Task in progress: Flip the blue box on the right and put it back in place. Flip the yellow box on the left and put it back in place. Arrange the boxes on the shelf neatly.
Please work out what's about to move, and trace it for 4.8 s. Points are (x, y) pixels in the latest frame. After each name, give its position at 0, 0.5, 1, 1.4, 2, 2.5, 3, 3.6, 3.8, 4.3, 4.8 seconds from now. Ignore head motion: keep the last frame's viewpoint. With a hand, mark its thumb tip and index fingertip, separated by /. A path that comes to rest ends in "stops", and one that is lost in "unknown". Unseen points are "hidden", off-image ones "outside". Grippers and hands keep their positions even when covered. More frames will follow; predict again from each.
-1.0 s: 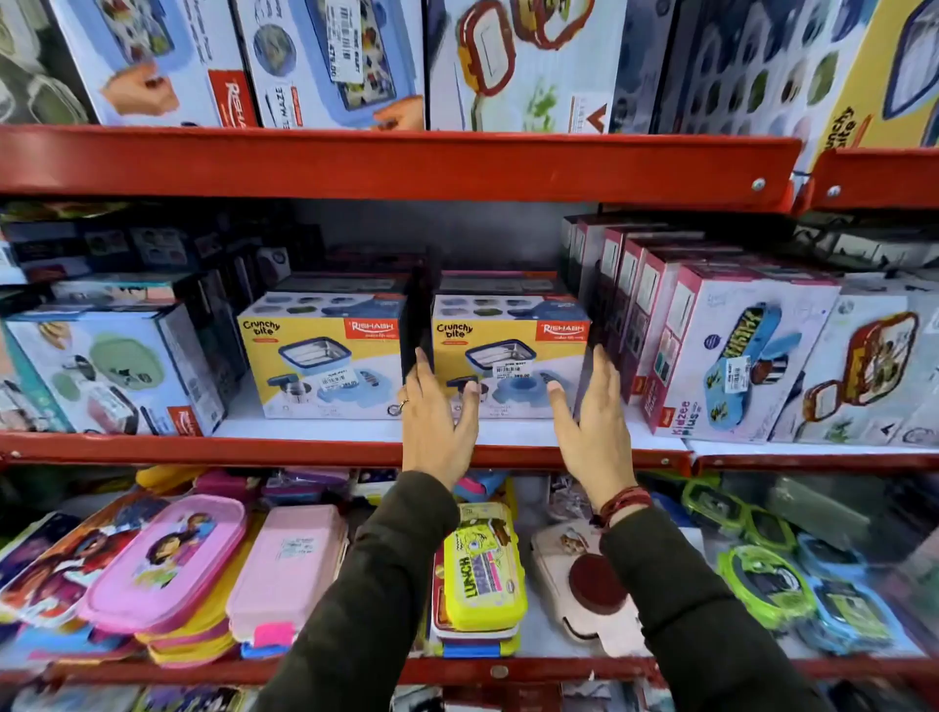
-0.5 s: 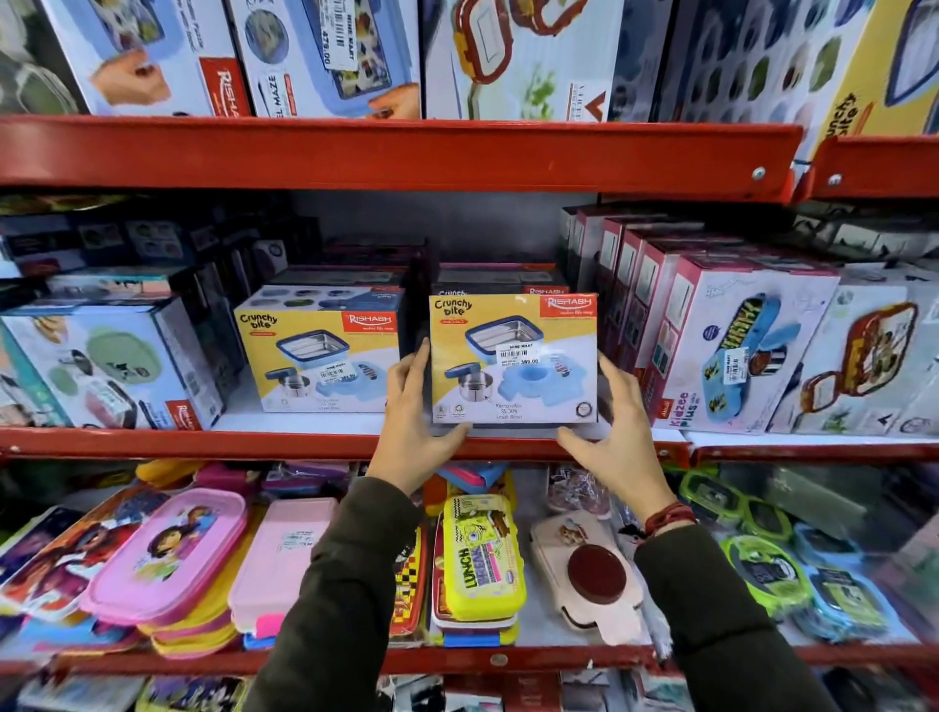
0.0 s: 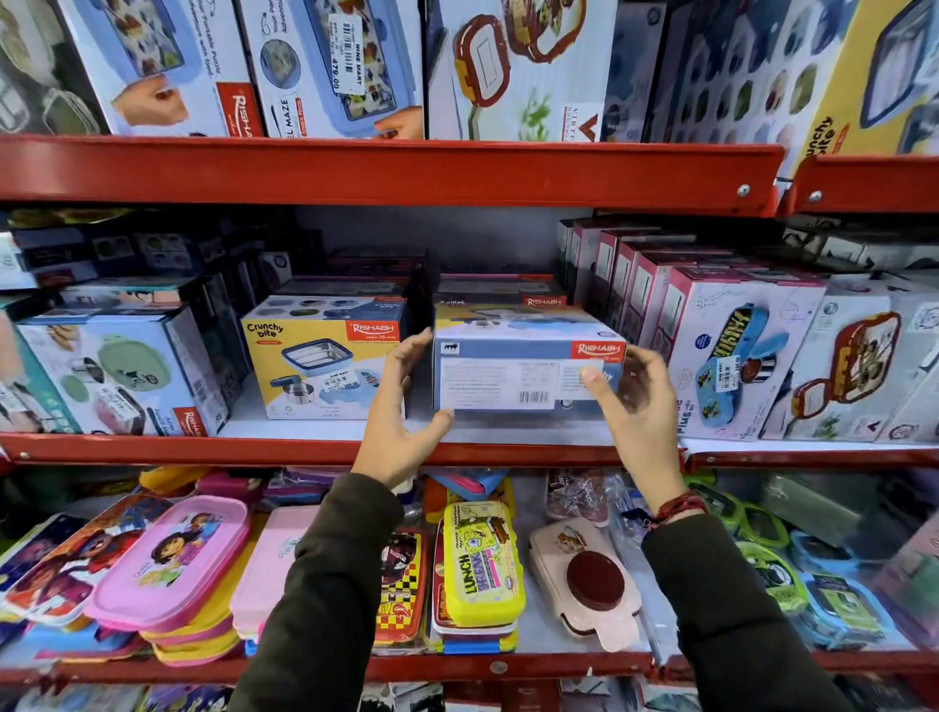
yellow and dark blue Crunchy Bite box: (528, 361) (520, 359) (506, 357) stops
yellow and dark blue Crunchy Bite box: (327, 358) (327, 358) (327, 358) (327, 358) (331, 355) (322, 355) (315, 351) (330, 355) (326, 355) (300, 377) (299, 377)
left hand: (456, 403)/(432, 346) (457, 384)/(430, 340) (450, 373)/(425, 333) (430, 376)/(409, 339) (307, 382)/(259, 369) (257, 418)/(229, 360) (235, 380)/(214, 322) (262, 360)/(244, 330) (229, 342)/(251, 335) (164, 363)/(218, 351) (267, 393)/(260, 357)
right hand: (583, 377)/(611, 352) (576, 388)/(598, 349) (555, 372)/(578, 349) (550, 372)/(575, 344) (384, 395)/(408, 376) (372, 416)/(395, 353) (369, 390)/(391, 338) (378, 376)/(405, 342) (377, 369)/(398, 341) (372, 402)/(384, 368) (437, 395)/(447, 355)

